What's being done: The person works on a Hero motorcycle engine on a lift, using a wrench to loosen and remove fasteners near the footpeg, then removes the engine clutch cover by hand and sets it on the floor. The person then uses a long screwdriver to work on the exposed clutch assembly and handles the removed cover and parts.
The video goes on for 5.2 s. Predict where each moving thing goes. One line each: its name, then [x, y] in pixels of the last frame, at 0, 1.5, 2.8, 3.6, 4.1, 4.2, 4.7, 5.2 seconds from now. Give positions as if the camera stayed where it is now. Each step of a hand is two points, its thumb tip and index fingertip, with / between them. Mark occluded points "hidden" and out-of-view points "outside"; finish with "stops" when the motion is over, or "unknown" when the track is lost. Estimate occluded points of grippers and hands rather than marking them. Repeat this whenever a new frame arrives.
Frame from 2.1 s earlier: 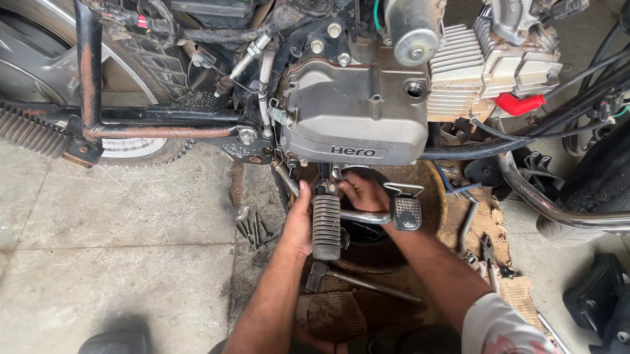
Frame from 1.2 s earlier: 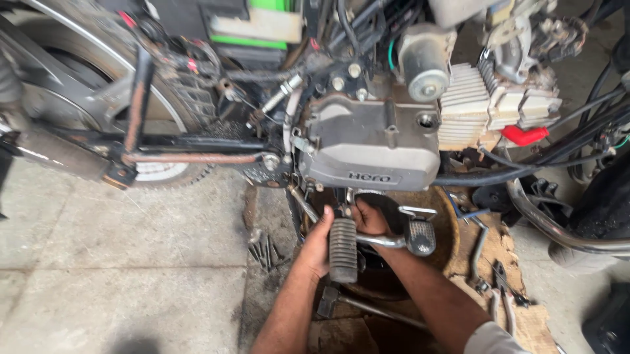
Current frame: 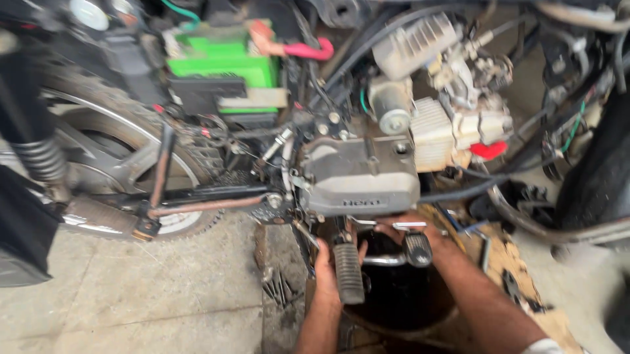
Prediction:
steel ring spanner: [382, 225] [391, 227] [378, 244] [392, 239] [380, 246] [381, 246] [381, 241] [397, 228]
left hand: [315, 240]/[347, 226] [323, 238]/[348, 224] [332, 241]/[354, 226] [339, 241]/[358, 229] [341, 239]/[358, 242] [341, 237]/[359, 237] [339, 235]/[360, 237] [336, 240]/[355, 232]
right hand: [377, 228]/[377, 222] [383, 234]/[380, 227] [370, 242]/[365, 237] [387, 245]/[384, 239] [370, 244]/[369, 250] [367, 245]/[368, 249] [371, 235]/[369, 239] [399, 231]/[393, 224]

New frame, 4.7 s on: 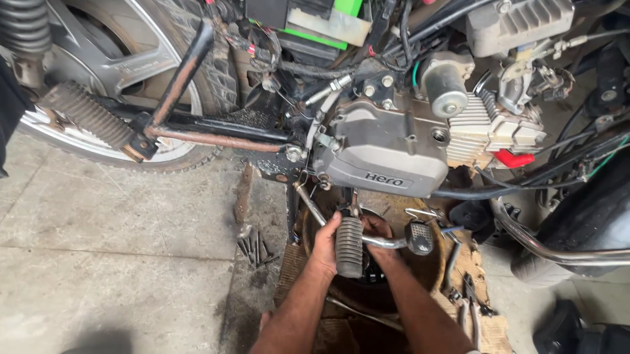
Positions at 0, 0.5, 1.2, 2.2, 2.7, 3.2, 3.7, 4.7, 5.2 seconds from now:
steel ring spanner: [368, 228] [391, 219] [386, 222] [399, 205] [366, 234] [392, 225] [400, 211] [378, 227] [392, 220]
right hand: [360, 220]/[356, 223] [393, 223]/[387, 215] [382, 226]/[382, 228] [411, 205]/[402, 204] [362, 231]/[358, 233] [396, 232]/[392, 228] [398, 218]/[401, 215] [374, 229]/[376, 231] [397, 224]/[401, 220]

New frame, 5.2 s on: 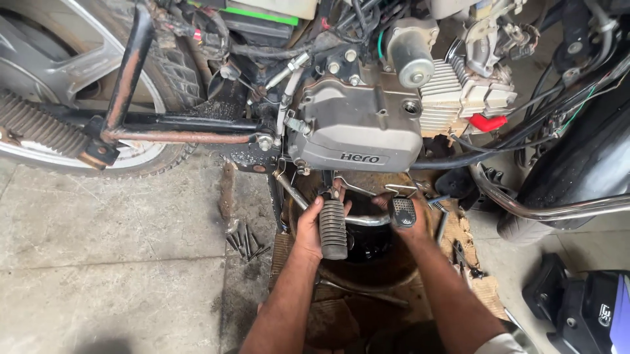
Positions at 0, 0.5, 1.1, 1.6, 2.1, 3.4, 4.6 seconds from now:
steel ring spanner: [374, 196] [349, 207] [359, 205] [378, 191] [346, 206] [386, 181] [355, 202]
right hand: [380, 200]/[384, 195] [352, 203]/[347, 211] [357, 210]/[359, 210] [377, 200]/[382, 195] [342, 209]/[339, 213] [390, 188]/[390, 188] [370, 203]/[365, 200]

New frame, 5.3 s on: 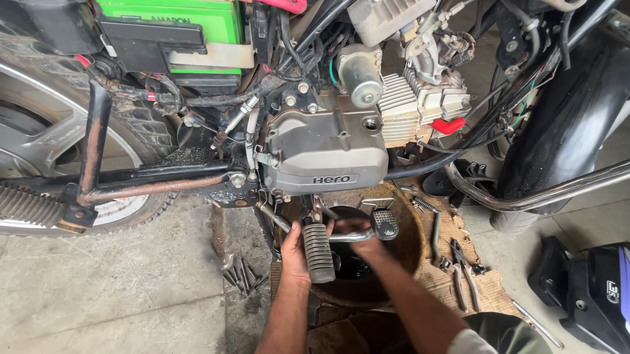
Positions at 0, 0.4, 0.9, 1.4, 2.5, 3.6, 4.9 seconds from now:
steel ring spanner: [338, 219] [348, 216] [352, 206] [385, 245] [252, 235] [243, 232] hidden
round oil drain pan: [354, 246] [354, 246] [354, 246] [354, 246] [354, 246] [337, 227] [350, 226]
left hand: [294, 222]/[314, 214] [293, 220]/[314, 208] [290, 218]/[312, 209] [287, 209]/[297, 209] [271, 222]/[272, 220] [265, 220]/[262, 214] unknown
right hand: [341, 226]/[341, 224] [345, 221]/[350, 219] [350, 210]/[353, 203] [387, 251]/[385, 264] [252, 256]/[251, 246] [385, 259]/[384, 257] [323, 285]/[316, 269]

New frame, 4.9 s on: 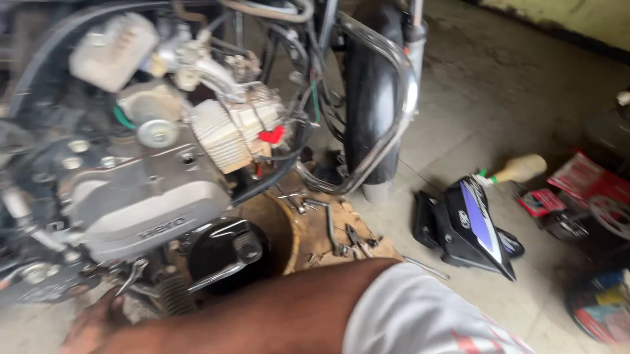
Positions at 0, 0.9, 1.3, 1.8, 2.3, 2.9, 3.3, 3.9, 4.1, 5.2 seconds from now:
steel ring spanner: hidden [93, 329] [50, 339] [96, 335] [39, 352] [83, 324] [69, 331] [45, 328] [109, 324] [39, 340]
right hand: [185, 348]/[174, 334] outside outside outside outside outside outside outside/[182, 283] outside/[181, 288] [185, 352]/[172, 300]

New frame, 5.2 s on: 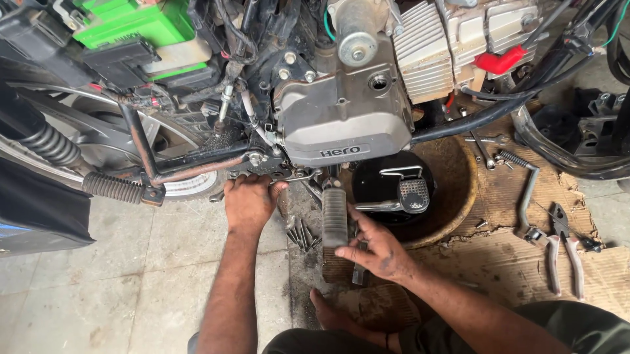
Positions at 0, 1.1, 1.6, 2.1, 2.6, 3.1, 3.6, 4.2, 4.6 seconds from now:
steel ring spanner: [264, 185] [292, 197] [264, 191] [263, 192] [290, 197] [265, 196] [284, 195] [260, 191] [262, 185]
left hand: [287, 186]/[267, 188] [315, 178]/[303, 185] [312, 177]/[290, 182] [315, 182]/[289, 182] [316, 179]/[300, 189] [313, 178]/[290, 184] [311, 179]/[295, 188] [312, 183]/[286, 180] [314, 178]/[288, 175]
right hand: [340, 253]/[345, 205] [336, 262]/[342, 211] stops

